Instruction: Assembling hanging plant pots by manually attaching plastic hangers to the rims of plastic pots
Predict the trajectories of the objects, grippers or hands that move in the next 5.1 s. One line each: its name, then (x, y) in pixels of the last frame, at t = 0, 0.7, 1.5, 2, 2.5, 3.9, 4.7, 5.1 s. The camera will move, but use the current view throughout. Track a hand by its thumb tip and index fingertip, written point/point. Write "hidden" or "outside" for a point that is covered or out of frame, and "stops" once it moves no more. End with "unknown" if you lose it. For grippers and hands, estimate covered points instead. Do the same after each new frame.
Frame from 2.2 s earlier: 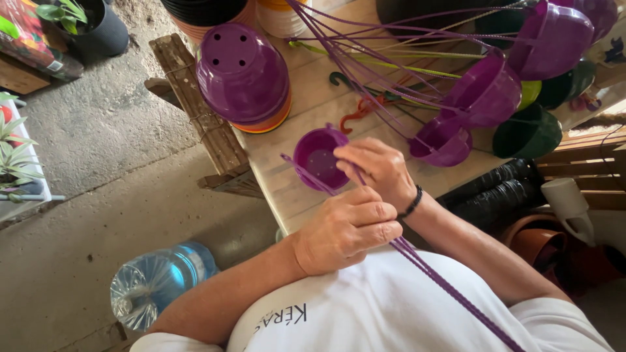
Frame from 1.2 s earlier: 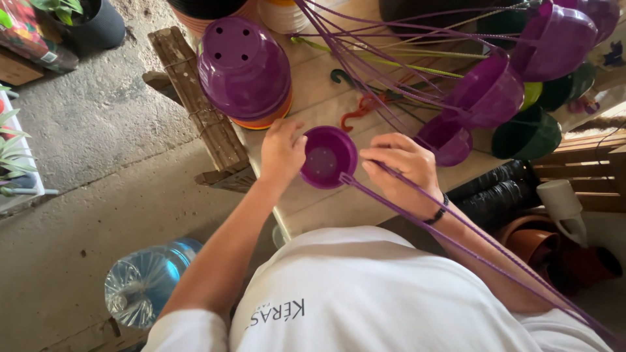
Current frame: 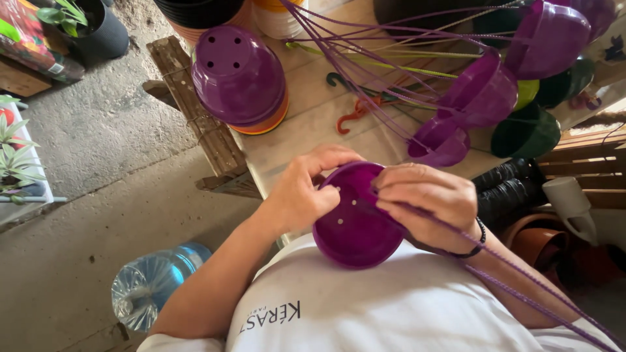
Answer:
small purple plastic pot: (358, 217) (359, 223) (356, 230) (356, 233) (356, 237) (348, 208) (323, 183) (312, 179)
purple three-strand plastic hanger: (518, 279) (518, 280) (521, 284) (506, 288) (477, 305) (502, 190) (451, 115) (430, 71)
left hand: (338, 191)/(364, 158) (336, 197)/(359, 166) (350, 211)/(375, 178) (364, 211)/(376, 183) (365, 210)/(373, 185) (337, 180)/(353, 155) (306, 167)/(307, 150) (296, 163)/(295, 145)
right hand: (379, 202)/(382, 200) (385, 197)/(397, 195) (389, 196)/(391, 201) (390, 196)/(391, 204) (387, 195)/(382, 210) (390, 174)/(390, 149) (373, 158)/(366, 139) (377, 165)/(368, 158)

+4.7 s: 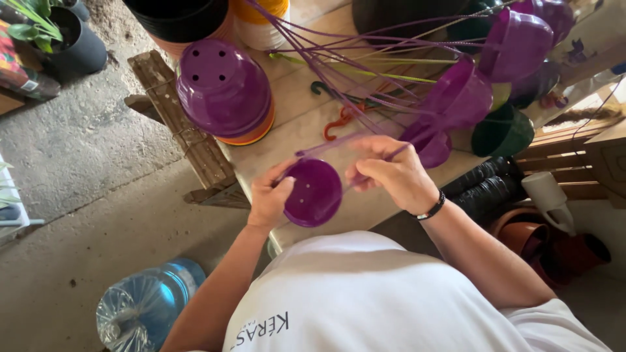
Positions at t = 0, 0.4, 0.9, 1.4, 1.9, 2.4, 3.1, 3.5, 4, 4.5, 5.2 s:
small purple plastic pot: (311, 193) (301, 189) (312, 191) (312, 191) (312, 191) (312, 191) (312, 191) (312, 191) (312, 191) (316, 197) (282, 226)
purple three-strand plastic hanger: (430, 122) (409, 81) (447, 43) (475, 57) (469, 65) (470, 65) (419, 78) (409, 127) (432, 174) (452, 179) (457, 249)
left hand: (294, 177)/(294, 160) (284, 174)/(282, 155) (300, 157)/(308, 139) (393, 123)/(417, 108) (395, 128)/(417, 128) (376, 98)/(392, 100) (340, 149)/(347, 133) (299, 191)/(299, 185) (303, 202)/(303, 197) (336, 247)/(340, 241) (308, 189)/(308, 158)
right hand: (359, 166)/(351, 147) (363, 172)/(354, 166) (356, 179)/(349, 174) (362, 180)/(356, 182) (363, 179)/(358, 181) (365, 181)/(363, 187) (370, 181)/(364, 178) (355, 180)/(351, 176) (346, 186)/(350, 184) (339, 171)/(336, 163) (326, 178)/(316, 174)

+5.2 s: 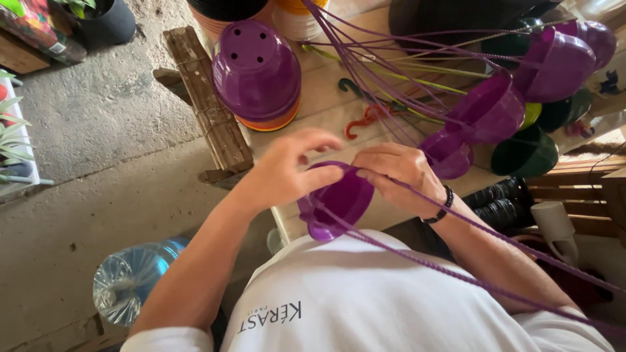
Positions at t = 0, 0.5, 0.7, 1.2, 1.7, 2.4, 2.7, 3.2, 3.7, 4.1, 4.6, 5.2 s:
small purple plastic pot: (338, 200) (360, 203) (358, 204) (355, 205) (350, 212) (350, 211) (347, 214) (344, 216) (347, 214) (350, 216) (356, 215) (354, 219)
purple three-strand plastic hanger: (489, 254) (487, 255) (472, 259) (491, 238) (482, 246) (477, 256) (477, 252) (477, 252) (465, 276) (470, 269) (469, 280) (479, 270)
left hand: (344, 176)/(345, 146) (348, 194)/(365, 152) (348, 194)/(369, 167) (347, 196)/(371, 172) (350, 199)/(371, 177) (353, 195)/(366, 173) (351, 197)/(368, 175) (346, 201)/(359, 181) (347, 200)/(359, 183) (351, 201)/(362, 183) stops
right hand: (359, 169)/(351, 164) (383, 174)/(384, 171) (393, 172)/(389, 175) (396, 170)/(397, 175) (392, 180)/(394, 185) (382, 192)/(387, 193) (377, 192)/(383, 193) (374, 195)/(381, 195) (379, 197)/(380, 204) (380, 191)/(382, 203) (374, 187)/(376, 198) (370, 187)/(373, 195)

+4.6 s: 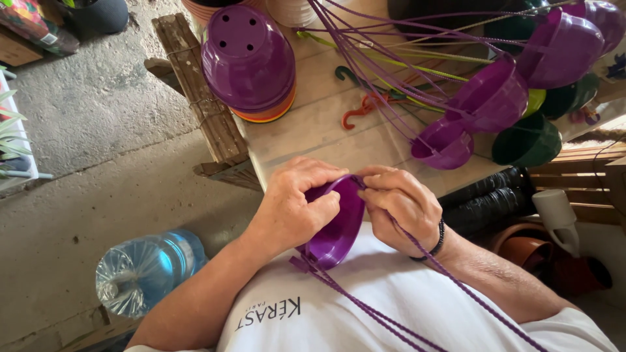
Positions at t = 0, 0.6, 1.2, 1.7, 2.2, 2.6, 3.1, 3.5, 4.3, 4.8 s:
small purple plastic pot: (334, 224) (336, 227) (333, 194) (328, 152) (323, 154) (347, 173) (348, 214) (341, 219) stops
purple three-strand plastic hanger: (460, 284) (470, 272) (493, 224) (470, 133) (464, 101) (502, 137) (514, 190) (502, 232) (482, 261) (481, 258)
left hand: (344, 196)/(353, 175) (345, 200)/(355, 179) (327, 167)/(336, 147) (310, 135)/(316, 107) (294, 146)/(295, 116) (325, 159)/(319, 131) (350, 176)/(356, 166) (341, 194)/(361, 168) (350, 190)/(366, 169) (351, 197)/(368, 167)
right hand: (363, 186)/(364, 198) (359, 185)/(363, 194) (366, 166)/(361, 153) (346, 197)/(340, 176) (384, 155)/(382, 150) (376, 155)/(377, 146) (369, 172)/(370, 169) (387, 178)/(392, 174) (382, 189)/(395, 190) (386, 193)/(387, 196)

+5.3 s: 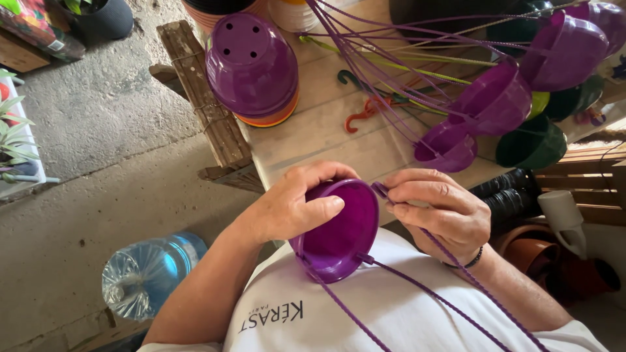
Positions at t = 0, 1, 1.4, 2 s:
purple three-strand plastic hanger: (465, 284) (479, 268) (470, 273) (470, 278)
right hand: (386, 203)/(391, 217) (377, 197)/(383, 200) (373, 196)/(375, 203) (372, 194)/(376, 206)

